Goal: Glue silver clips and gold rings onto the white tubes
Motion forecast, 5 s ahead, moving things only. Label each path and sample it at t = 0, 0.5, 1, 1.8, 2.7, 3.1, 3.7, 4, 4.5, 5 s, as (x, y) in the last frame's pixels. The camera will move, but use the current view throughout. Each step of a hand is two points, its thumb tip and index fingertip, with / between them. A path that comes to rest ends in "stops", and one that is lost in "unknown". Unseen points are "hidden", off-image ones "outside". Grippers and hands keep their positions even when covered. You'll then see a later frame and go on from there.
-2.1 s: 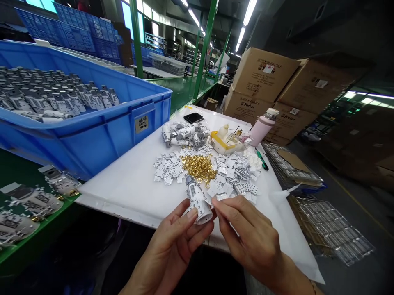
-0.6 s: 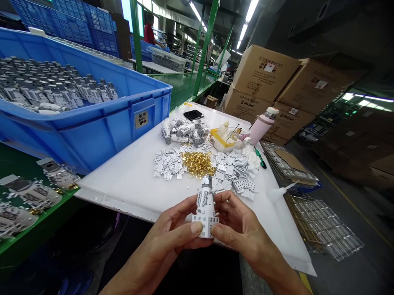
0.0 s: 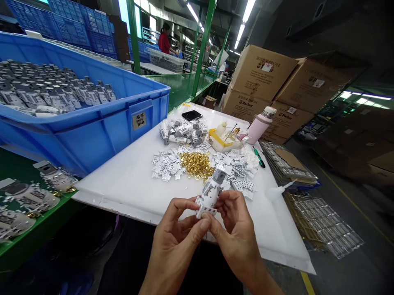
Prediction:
white tube with grey tip: (211, 193) (205, 196) (204, 195) (205, 197) (214, 202) stops
white glue squeeze bottle: (275, 193) (275, 193) (275, 193) (264, 201) (287, 210) (284, 214) (284, 217) (296, 222) (290, 225) (286, 223)
left hand: (210, 215)/(200, 210) (197, 208)/(195, 214) (199, 203)/(199, 211) (198, 208)/(200, 212) (208, 211)/(213, 215) (209, 212)/(214, 216) (208, 213)/(212, 218) (208, 212)/(214, 215) stops
right hand: (206, 214)/(216, 202) (210, 230)/(212, 204) (282, 194)/(292, 191) (260, 204)/(257, 194) (292, 204)/(277, 205) (281, 209)/(271, 208) (281, 209)/(270, 210) (295, 214)/(280, 211) (286, 216)/(273, 215) (283, 215)/(272, 213)

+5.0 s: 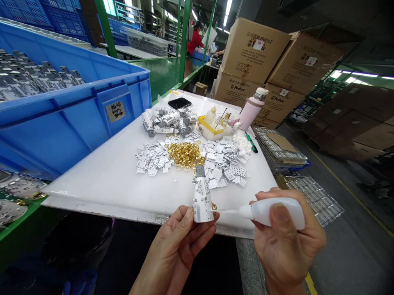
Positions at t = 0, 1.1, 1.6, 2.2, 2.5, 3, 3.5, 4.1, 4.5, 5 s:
white tube with grey tip: (203, 195) (183, 192) (132, 179) (126, 186) (134, 185) (164, 180) (167, 181) (163, 180) (179, 185) (183, 184)
white glue squeeze bottle: (275, 213) (275, 180) (265, 184) stops
small silver clip: hidden hidden hidden (158, 168) (167, 167) (175, 187) (176, 190) (171, 193) hidden hidden
left hand: (195, 206)/(203, 207) (173, 205)/(181, 206) (127, 197)/(133, 194) (118, 201)/(128, 195) (126, 199)/(136, 195) (159, 195)/(165, 199) (164, 196)/(167, 203) (160, 199)/(160, 206) (171, 198)/(172, 211) (172, 204)/(170, 205)
right hand: (272, 202)/(261, 201) (269, 182)/(267, 179) (266, 178)/(268, 176) (172, 166)/(166, 176) (176, 167)/(173, 176) (185, 197)/(173, 191) (185, 201)/(176, 193) (184, 208)/(169, 199) (180, 201)/(181, 188) (177, 204)/(183, 195)

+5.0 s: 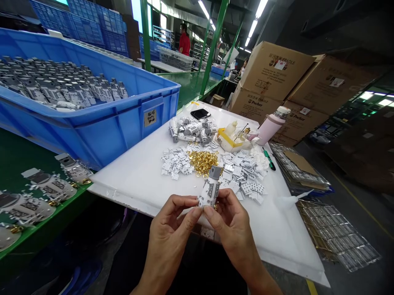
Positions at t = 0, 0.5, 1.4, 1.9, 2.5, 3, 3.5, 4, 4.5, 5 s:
white tube with grey tip: (211, 189) (213, 191) (209, 194) (206, 197) (215, 201) (226, 211) (224, 210) (220, 212) (219, 209) (221, 208)
left hand: (200, 206)/(197, 207) (199, 210)/(199, 208) (197, 207)/(198, 206) (193, 200)/(188, 207) (198, 205)/(199, 205) (213, 227)/(214, 211) (211, 224)/(213, 214) (213, 227)/(209, 217) (205, 226)/(200, 226) (209, 230)/(203, 222)
right hand: (205, 207)/(209, 200) (210, 214)/(209, 203) (211, 215)/(207, 209) unknown

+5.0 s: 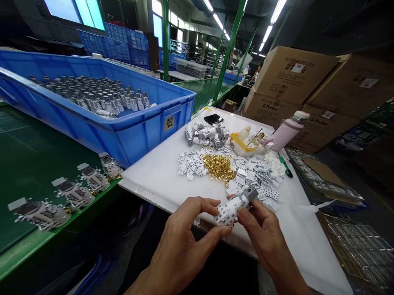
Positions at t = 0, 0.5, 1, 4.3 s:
white tube with grey tip: (235, 206) (232, 208) (234, 213) (167, 88)
left hand: (223, 226)/(218, 218) (225, 228)/(221, 207) (220, 228)/(219, 213) (210, 104)/(204, 105)

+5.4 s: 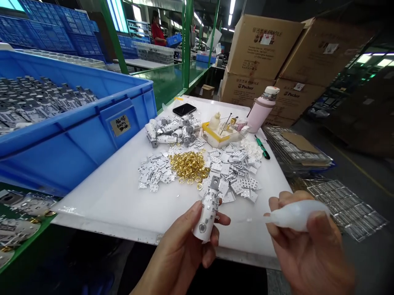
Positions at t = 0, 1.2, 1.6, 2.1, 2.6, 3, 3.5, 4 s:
white tube with grey tip: (208, 209) (206, 212) (205, 211) (206, 209) (205, 208) (205, 209) (201, 207) (171, 200)
white glue squeeze bottle: (297, 216) (282, 220) (279, 218) (278, 218) (285, 231) (284, 233) (295, 200) (281, 194)
left hand: (200, 202)/(217, 206) (205, 207)/(216, 205) (203, 206)/(216, 205) (204, 203)/(216, 203) (203, 204)/(217, 203) (203, 206)/(217, 202) (199, 203)/(211, 203) (166, 203)/(170, 195)
right hand: (311, 206)/(287, 210) (280, 214)/(266, 210) (274, 212)/(263, 211) (271, 209)/(263, 209) (282, 224)/(269, 217) (274, 223)/(268, 219) (311, 198)/(288, 199) (277, 197)/(287, 194)

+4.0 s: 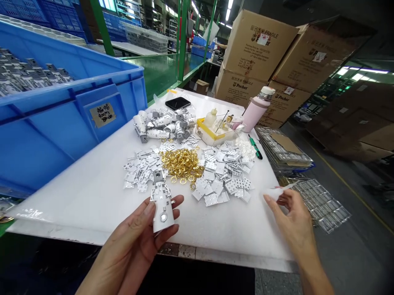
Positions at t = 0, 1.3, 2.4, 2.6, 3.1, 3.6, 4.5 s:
white tube with grey tip: (161, 202) (187, 209) (191, 213) (189, 210) (187, 206) (181, 203) (181, 200)
gold ring: hidden (212, 203) (214, 211) (215, 215) (202, 225) (199, 220) (186, 219)
left hand: (156, 207)/(161, 197) (187, 204)/(198, 199) (189, 207)/(199, 202) (191, 207)/(196, 200) (196, 215)/(188, 204) (192, 212)/(180, 206) (198, 214)/(186, 190)
right hand: (269, 198)/(279, 195) (217, 208)/(214, 196) (215, 220)/(213, 207) (216, 223)/(213, 213) (205, 232)/(199, 224) (201, 226)/(198, 219) (224, 110)/(226, 112)

